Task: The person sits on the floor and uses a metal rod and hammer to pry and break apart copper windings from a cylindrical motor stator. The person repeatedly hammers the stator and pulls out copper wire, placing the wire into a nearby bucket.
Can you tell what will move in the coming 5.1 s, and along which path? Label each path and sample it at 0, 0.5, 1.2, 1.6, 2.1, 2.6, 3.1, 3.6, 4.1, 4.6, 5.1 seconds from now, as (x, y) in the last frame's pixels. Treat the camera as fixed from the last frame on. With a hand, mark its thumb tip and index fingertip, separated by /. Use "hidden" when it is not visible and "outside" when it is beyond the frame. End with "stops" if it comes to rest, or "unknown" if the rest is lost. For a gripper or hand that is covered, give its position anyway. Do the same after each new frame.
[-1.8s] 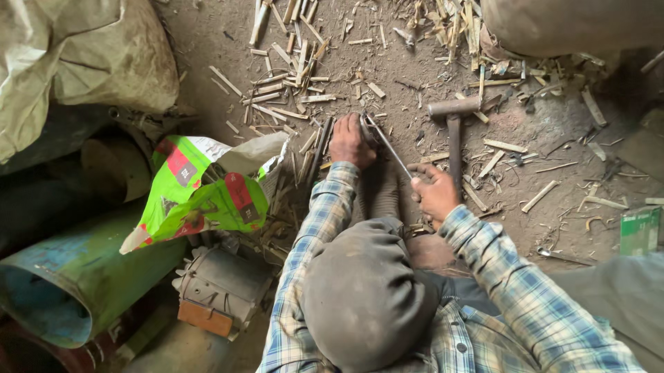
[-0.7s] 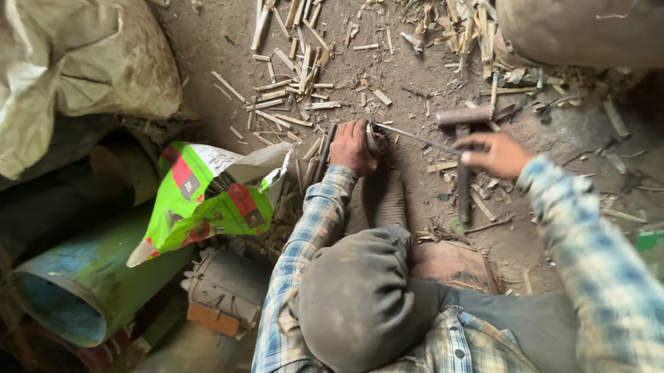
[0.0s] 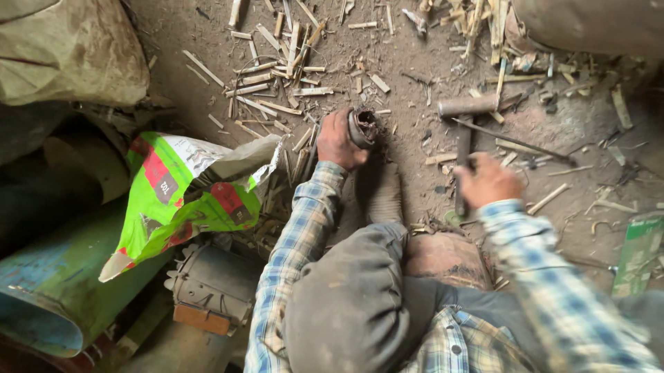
cylindrical motor stator: (362, 127) (362, 129) (366, 134) (368, 131) (366, 132) (364, 131) (365, 132) (365, 133) (366, 133) (356, 139) outside
metal hammer: (465, 130) (451, 128) (400, 122) (394, 113) (399, 122) (391, 132) (380, 140) (346, 138) (367, 122) (444, 182) (444, 182)
left hand: (358, 147)/(346, 109) (357, 140)/(347, 107) (359, 146)/(351, 110) (365, 150)/(352, 111) (365, 149)/(351, 114) (364, 150)/(350, 115) (366, 153)/(350, 115) (368, 153)/(348, 116) (367, 152)/(348, 116) (374, 152)/(335, 125) outside
right hand: (461, 168)/(478, 158) (456, 154)/(469, 145) (419, 137)/(419, 125) (418, 126)/(417, 113) (428, 130)/(420, 116) (409, 135)/(401, 116) (406, 138)/(403, 126) (392, 124)/(393, 113) (401, 124)/(406, 116) (477, 163)/(513, 117) outside

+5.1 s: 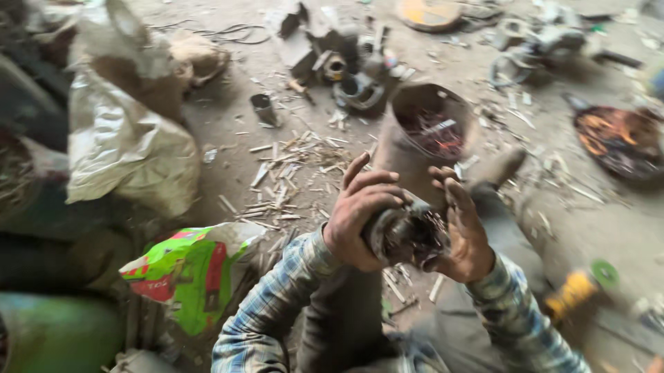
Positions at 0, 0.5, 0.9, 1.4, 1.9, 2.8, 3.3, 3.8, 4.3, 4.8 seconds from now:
cylindrical motor stator: (407, 234) (417, 224) (374, 160) (385, 135) (386, 130) (403, 151) (401, 167) (389, 157) (381, 154) (382, 155)
thin metal rod: (411, 230) (411, 230) (411, 230) (411, 230) (411, 230) (411, 230) (411, 230) (411, 230) (405, 208) (470, 175)
left hand: (407, 248)/(398, 197) (422, 259)/(416, 181) (335, 161)/(391, 145) (351, 135)/(403, 126) (356, 129)/(390, 119) (394, 184)/(404, 151) (401, 202)/(402, 137) (400, 174)/(385, 143) (396, 168)/(373, 141) (395, 172)/(372, 137)
right hand: (425, 267)/(450, 181) (463, 226)/(453, 178) (416, 172)/(413, 160) (402, 146)/(413, 136) (403, 143)/(412, 145) (434, 137)/(442, 128) (417, 168)/(414, 158) (432, 172)/(432, 167) (412, 207)/(408, 207) (480, 193)/(479, 192)

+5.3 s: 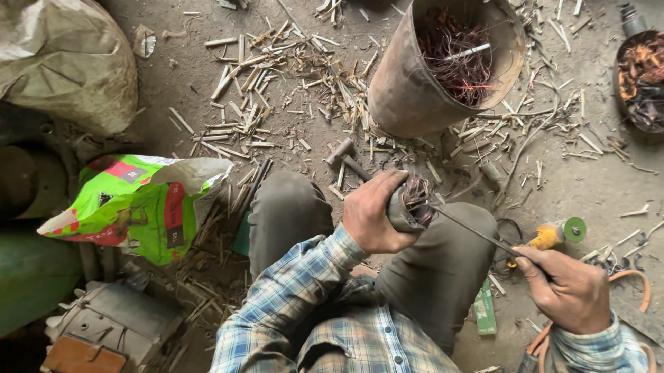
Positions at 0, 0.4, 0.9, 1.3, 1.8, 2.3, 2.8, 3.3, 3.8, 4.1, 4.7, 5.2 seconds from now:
cylindrical motor stator: (410, 204) (411, 210) (409, 207) (420, 220) (430, 220) (432, 235) (435, 236) (423, 240) (428, 228) (436, 217) (433, 218) (414, 185)
thin metal rod: (488, 238) (464, 236) (433, 229) (470, 261) (455, 219) (454, 222) (441, 228) (433, 220) (459, 225) (465, 223) (442, 243) (552, 366)
left hand: (418, 225)/(404, 169) (421, 236)/(406, 175) (426, 236)/(408, 180) (426, 244)/(420, 187) (435, 253)/(426, 190) (424, 259)/(434, 200) (431, 264)/(440, 202) (427, 271)/(439, 203) (424, 245)/(453, 208) (429, 229)/(464, 208) (428, 221)/(462, 207) (411, 202)/(423, 150)
right hand: (521, 258)/(521, 246) (481, 258)/(483, 250) (435, 261)/(434, 257) (485, 288)/(487, 278) (438, 254)/(439, 252) (453, 253)/(468, 232) (442, 243)/(446, 229) (430, 247)/(430, 233) (449, 245)/(450, 228) (455, 239)/(447, 236) (438, 256)/(426, 259) (579, 367)/outside

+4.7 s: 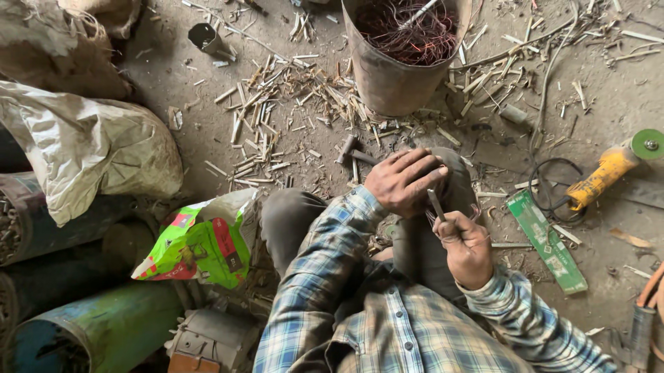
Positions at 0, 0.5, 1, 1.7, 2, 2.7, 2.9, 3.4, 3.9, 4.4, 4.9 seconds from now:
cylindrical motor stator: (423, 189) (399, 161) (368, 130) (353, 124) (381, 132) (455, 184) (462, 186) (469, 197) (461, 206) (453, 205) (429, 189)
thin metal rod: (438, 209) (599, 310) (516, 125) outside outside (502, 195) (473, 187) (455, 182) (455, 208) (450, 215) (438, 186)
copper wire bundle: hidden (591, 299) (516, 66) outside hidden hidden hidden hidden hidden hidden hidden
left hand: (424, 193)/(442, 169) (409, 181)/(393, 129) (378, 139)/(326, 104) (333, 128)/(296, 98) (366, 147)/(325, 98) (441, 208)/(416, 126) (444, 215)/(424, 131) (440, 218)/(444, 143) (436, 211)/(456, 181) (430, 211)/(456, 179) (417, 207)/(439, 147)
right hand: (443, 224)/(436, 230) (651, 311)/(637, 322) (529, 31)/(522, 59) outside outside (517, 204)/(513, 192) (478, 202)/(482, 183) (455, 200)/(453, 190) (444, 222)/(454, 223) (441, 221)/(448, 218) (436, 193)/(441, 194)

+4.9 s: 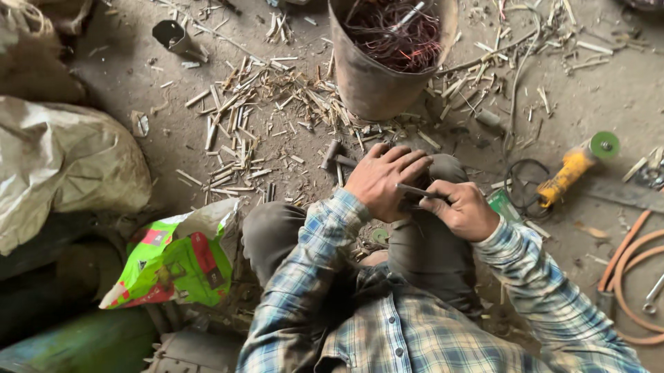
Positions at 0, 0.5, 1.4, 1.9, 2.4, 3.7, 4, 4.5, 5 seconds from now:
cylindrical motor stator: (409, 195) (343, 164) (366, 219) (379, 250) (379, 250) (370, 205) (388, 167) (354, 186) (357, 179)
thin metal rod: (423, 194) (505, 264) (416, 174) (525, 147) (509, 150) (481, 106) (463, 130) (411, 153) (378, 190)
copper wire bundle: hidden (480, 236) (394, 134) (324, 147) (344, 14) hidden hidden hidden hidden
left hand: (403, 215)/(424, 156) (362, 175)/(355, 141) (358, 123)/(395, 110) (284, 119)/(315, 134) outside (375, 190)/(372, 195) (363, 154)/(387, 154) (338, 162)/(366, 153) (348, 163)/(377, 157)
right hand: (423, 201)/(427, 201) (499, 264)/(498, 262) (406, 196)/(407, 169) (484, 143)/(490, 118) (479, 146)/(489, 127) (469, 103)/(478, 92) (438, 127)/(449, 114) (401, 157)/(405, 143) (382, 175)/(369, 174)

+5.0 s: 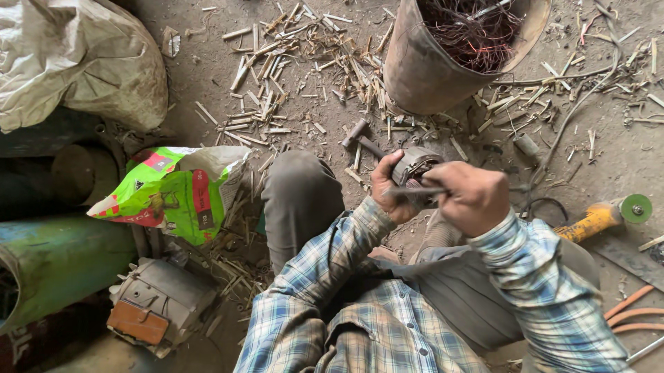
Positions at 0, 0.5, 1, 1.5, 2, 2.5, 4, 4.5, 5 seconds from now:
cylindrical motor stator: (418, 174) (402, 170) (395, 167) (389, 161) (377, 161) (377, 155) (392, 151) (412, 157) (421, 171)
thin metal rod: (431, 191) (591, 159) (501, 77) (453, 132) (440, 157) (569, 143) (463, 146) (469, 125) (468, 128)
left hand: (398, 152)/(429, 155) (381, 144)/(424, 145) (375, 146)/(414, 142) (372, 144)/(404, 137) (361, 145)/(396, 132) (357, 146)/(387, 132) (389, 148)/(420, 133) (407, 149)/(444, 141) (421, 154)/(454, 153)
right hand: (439, 177)/(428, 173) (603, 110)/(609, 119) (474, 74)/(479, 65) (434, 151)/(430, 147) (423, 159)/(434, 158) (571, 102)/(566, 117) (439, 137)/(435, 134) (446, 142)/(446, 139) (442, 164)/(448, 150)

